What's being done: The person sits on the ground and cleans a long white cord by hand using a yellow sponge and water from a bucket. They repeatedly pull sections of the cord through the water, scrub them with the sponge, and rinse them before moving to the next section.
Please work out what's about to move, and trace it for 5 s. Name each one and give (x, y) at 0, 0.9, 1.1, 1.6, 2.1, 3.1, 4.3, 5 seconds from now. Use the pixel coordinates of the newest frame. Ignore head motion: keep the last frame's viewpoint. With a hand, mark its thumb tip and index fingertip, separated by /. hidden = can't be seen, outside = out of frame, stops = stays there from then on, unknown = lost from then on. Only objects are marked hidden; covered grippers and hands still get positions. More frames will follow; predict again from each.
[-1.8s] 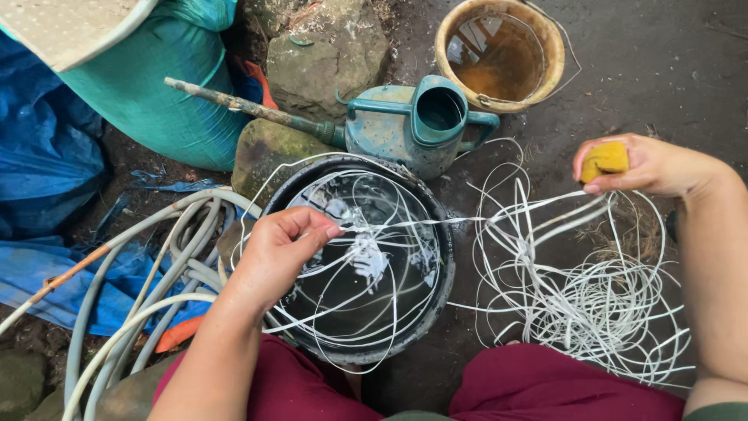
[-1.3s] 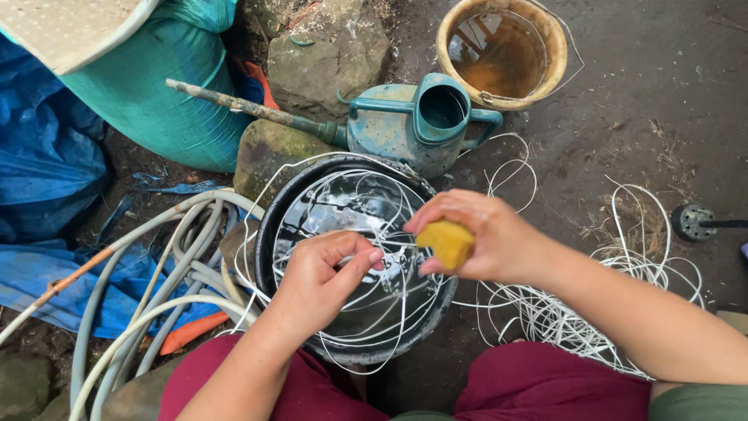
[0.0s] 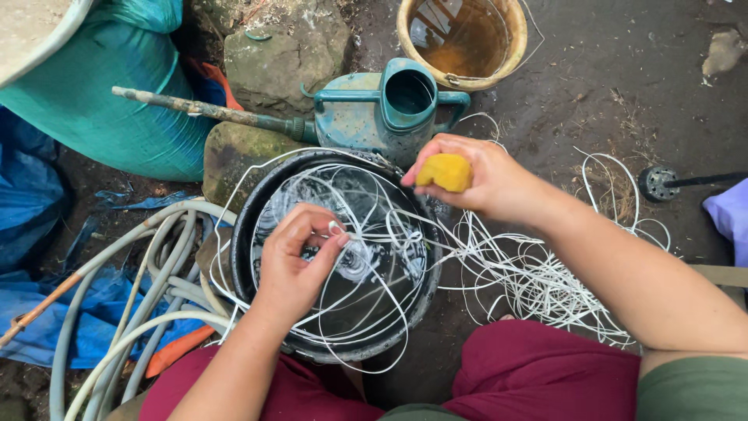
yellow sponge: (445, 172) (555, 135) (567, 139) (597, 142) (484, 203) (469, 203) (572, 139) (348, 240)
long white cord: (427, 240) (453, 217) (451, 216) (449, 225) (450, 245) (442, 229) (393, 238) (339, 254)
left hand: (343, 239)/(336, 233) (277, 217)/(276, 216) (265, 206)/(263, 206) (306, 219)/(294, 211) (435, 267)/(443, 214) (432, 227)/(433, 216) (247, 207)/(246, 208) (317, 240)/(320, 238)
right hand: (427, 199)/(420, 179) (547, 169)/(532, 157) (550, 174)/(536, 158) (563, 183)/(544, 160) (468, 242)/(453, 225) (444, 223)/(452, 198) (547, 163)/(573, 125) (359, 253)/(352, 229)

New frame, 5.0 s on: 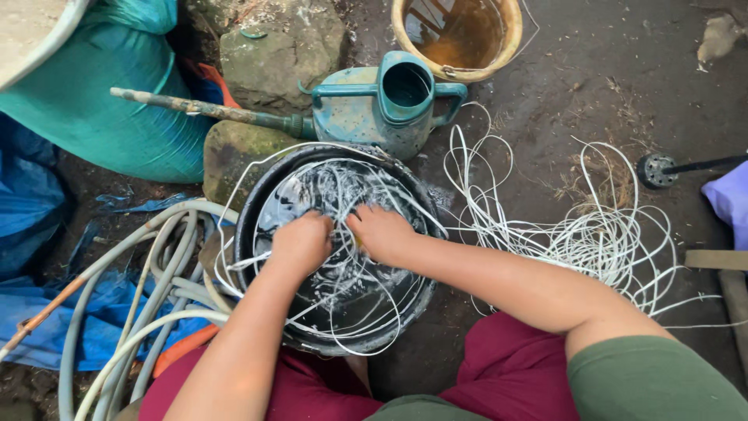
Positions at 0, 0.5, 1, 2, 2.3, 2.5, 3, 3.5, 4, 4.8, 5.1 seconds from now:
yellow sponge: (354, 237) (363, 237) (347, 207) (338, 202) (376, 205) (413, 206) (463, 184) (381, 234) (437, 216) (407, 231) (357, 246)
long white cord: (345, 251) (348, 249) (344, 271) (345, 258) (346, 247) (346, 242) (361, 241) (350, 245) (359, 238) (346, 257) (333, 229)
left hand: (323, 237)/(326, 236) (331, 230)/(326, 231) (329, 212)/(331, 210) (311, 195)/(318, 205) (263, 172)/(259, 187) (215, 164)/(211, 185) (198, 170)/(207, 178) (329, 209)/(350, 219) (186, 199)/(211, 217) (251, 204)/(277, 189) (304, 212)/(328, 191)
right hand: (365, 250)/(357, 226) (368, 245)/(372, 234) (350, 232)/(321, 173) (337, 211)/(341, 197) (376, 213)/(373, 206) (408, 214)/(406, 205) (453, 190)/(452, 182) (373, 248)/(370, 240) (436, 228)/(426, 222) (409, 251)/(391, 214) (355, 263)/(344, 229)

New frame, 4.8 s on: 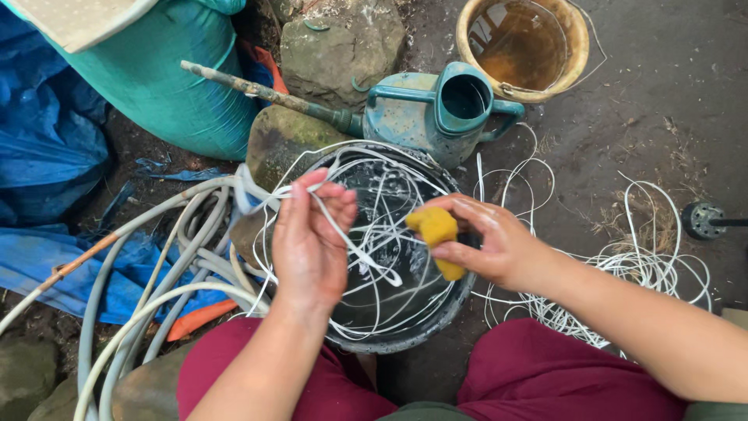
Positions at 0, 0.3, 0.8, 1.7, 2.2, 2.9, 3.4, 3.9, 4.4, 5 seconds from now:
yellow sponge: (438, 235) (387, 242) (450, 288) (471, 220) (456, 202) (384, 252) (405, 248) (476, 222) (480, 226) (459, 235)
long white cord: (374, 251) (368, 222) (370, 264) (364, 243) (364, 250) (375, 214) (362, 244) (377, 229) (385, 233) (406, 229)
left hand: (292, 187)/(319, 176) (345, 202)/(371, 186) (186, 162)/(214, 177) (253, 160)/(266, 167) (283, 168)/(272, 192) (372, 187)/(360, 213) (267, 159)/(293, 191) (140, 155)/(173, 183) (257, 168)/(276, 191) (393, 242)/(385, 248)
right hand: (438, 255)/(424, 217) (383, 258)/(376, 224) (453, 299)/(419, 293) (467, 234)/(465, 213) (456, 218)/(438, 181) (375, 265)/(368, 248) (389, 253)/(385, 259) (470, 229)/(459, 224) (466, 236)/(461, 236) (452, 250)/(446, 240)

